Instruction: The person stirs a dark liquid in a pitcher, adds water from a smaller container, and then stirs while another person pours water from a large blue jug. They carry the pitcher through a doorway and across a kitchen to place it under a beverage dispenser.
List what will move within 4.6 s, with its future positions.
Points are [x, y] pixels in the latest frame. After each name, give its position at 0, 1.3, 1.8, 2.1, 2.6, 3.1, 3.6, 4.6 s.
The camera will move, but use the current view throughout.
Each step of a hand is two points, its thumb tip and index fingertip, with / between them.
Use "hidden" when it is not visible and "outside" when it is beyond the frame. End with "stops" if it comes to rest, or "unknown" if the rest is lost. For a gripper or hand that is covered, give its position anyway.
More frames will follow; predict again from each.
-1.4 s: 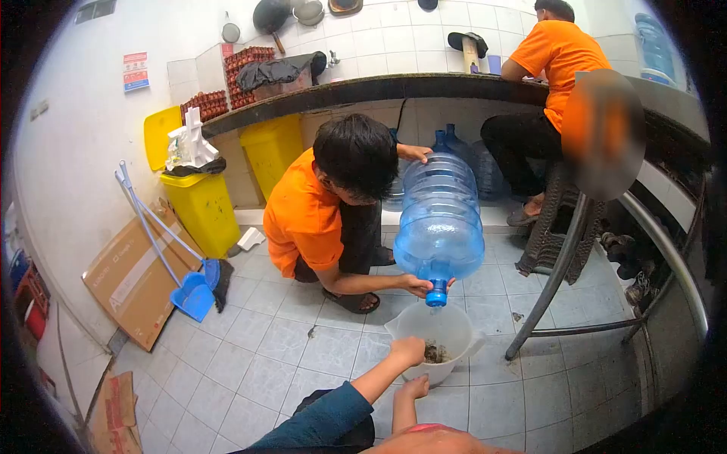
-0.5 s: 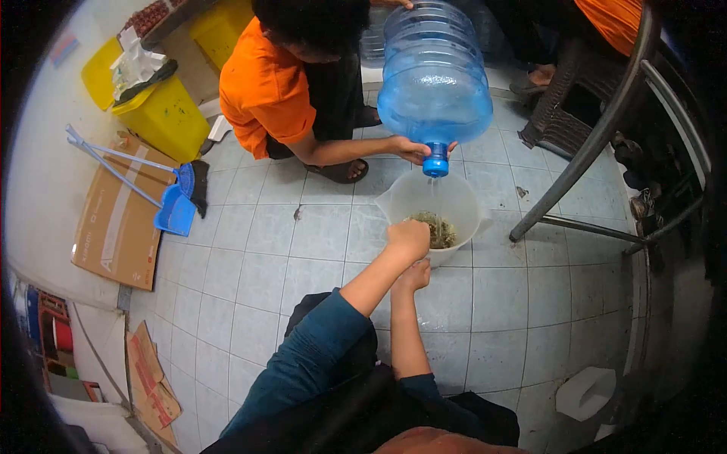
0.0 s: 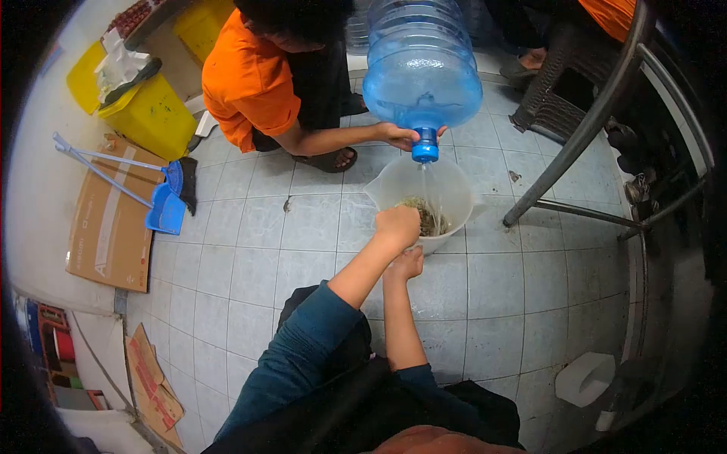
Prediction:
left hand: [415, 230]/[407, 225] [409, 225]/[405, 222] [405, 223]/[405, 221] stops

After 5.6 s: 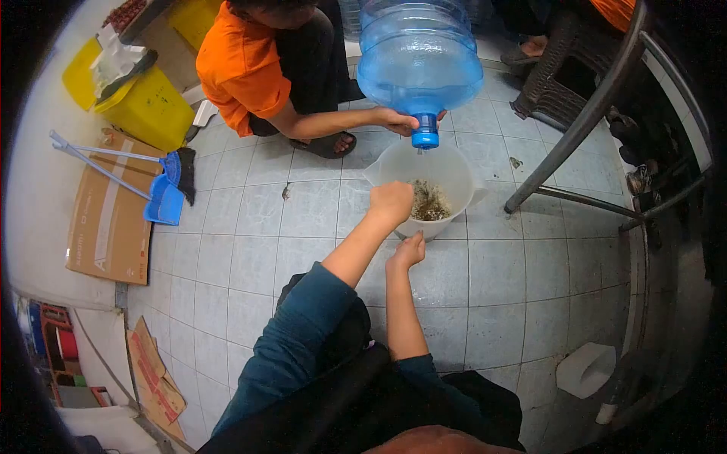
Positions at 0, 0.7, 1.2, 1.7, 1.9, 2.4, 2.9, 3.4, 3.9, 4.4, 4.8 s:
left hand: [403, 203]/[401, 202] [417, 194]/[418, 193] [413, 194]/[413, 194] [406, 193]/[402, 193] [403, 189]/[400, 189] [404, 192]/[401, 191] [408, 194]/[404, 192] [411, 187]/[404, 186] [405, 194]/[398, 192] [409, 193]/[402, 189] [408, 187]/[402, 185]

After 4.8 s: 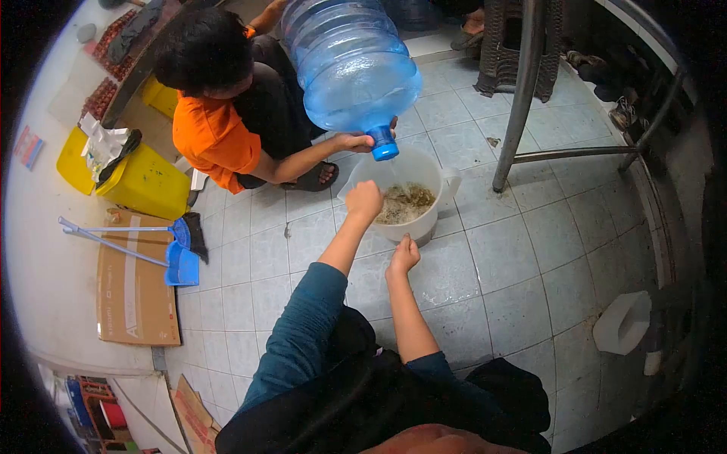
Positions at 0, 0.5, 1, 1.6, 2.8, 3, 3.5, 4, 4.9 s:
left hand: [381, 198]/[375, 197] [382, 203]/[375, 203] [383, 200]/[377, 199] [385, 202]/[379, 200] [380, 200]/[374, 201] [382, 204]/[382, 202] [377, 201]/[374, 200] [386, 208]/[384, 207] [388, 207]/[387, 206]

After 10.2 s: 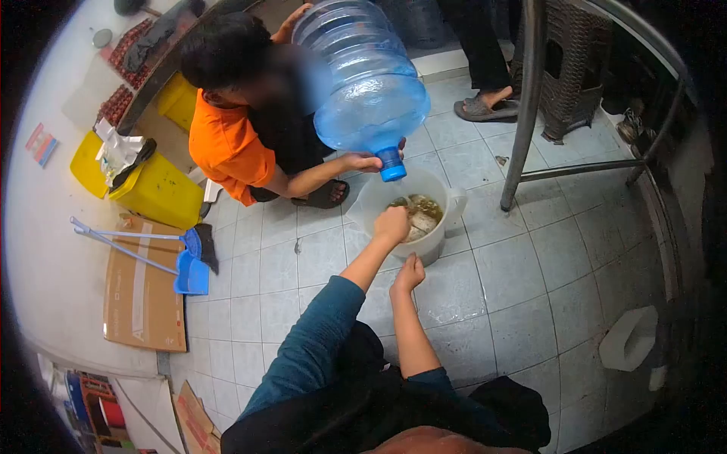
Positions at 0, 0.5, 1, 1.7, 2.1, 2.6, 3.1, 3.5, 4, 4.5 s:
metal stirring utensil: [410, 212] [400, 217] [395, 227] [398, 217] [405, 217] [398, 223] [402, 220] [403, 223] [400, 215] [393, 211]
left hand: [402, 223]/[400, 221] [392, 216]/[389, 214] [390, 224]/[384, 224] [394, 215]/[389, 215] [395, 217]/[389, 217] [391, 228]/[380, 224] [400, 224]/[393, 221] [395, 230]/[384, 229] [393, 214]/[387, 213] [383, 201]/[377, 198]

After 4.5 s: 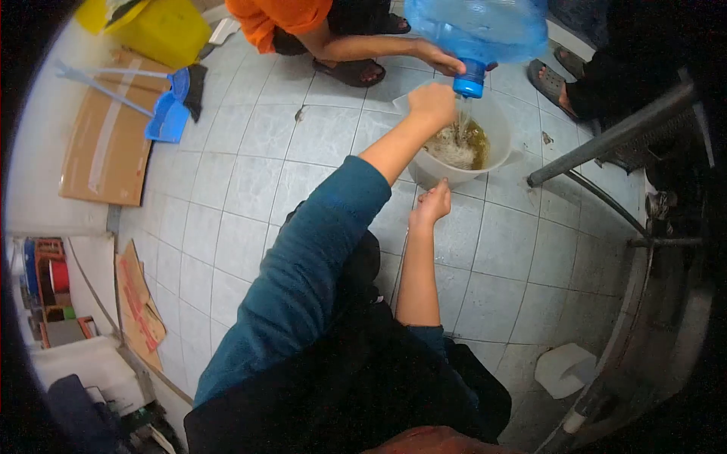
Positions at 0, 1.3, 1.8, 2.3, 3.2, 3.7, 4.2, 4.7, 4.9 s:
left hand: [451, 111]/[443, 103] [442, 122]/[438, 121] [441, 134]/[438, 134] [447, 142]/[441, 141] [448, 123]/[448, 120] [441, 127]/[436, 125] [450, 145]/[445, 142] [454, 137]/[450, 135] [438, 124]/[434, 121]

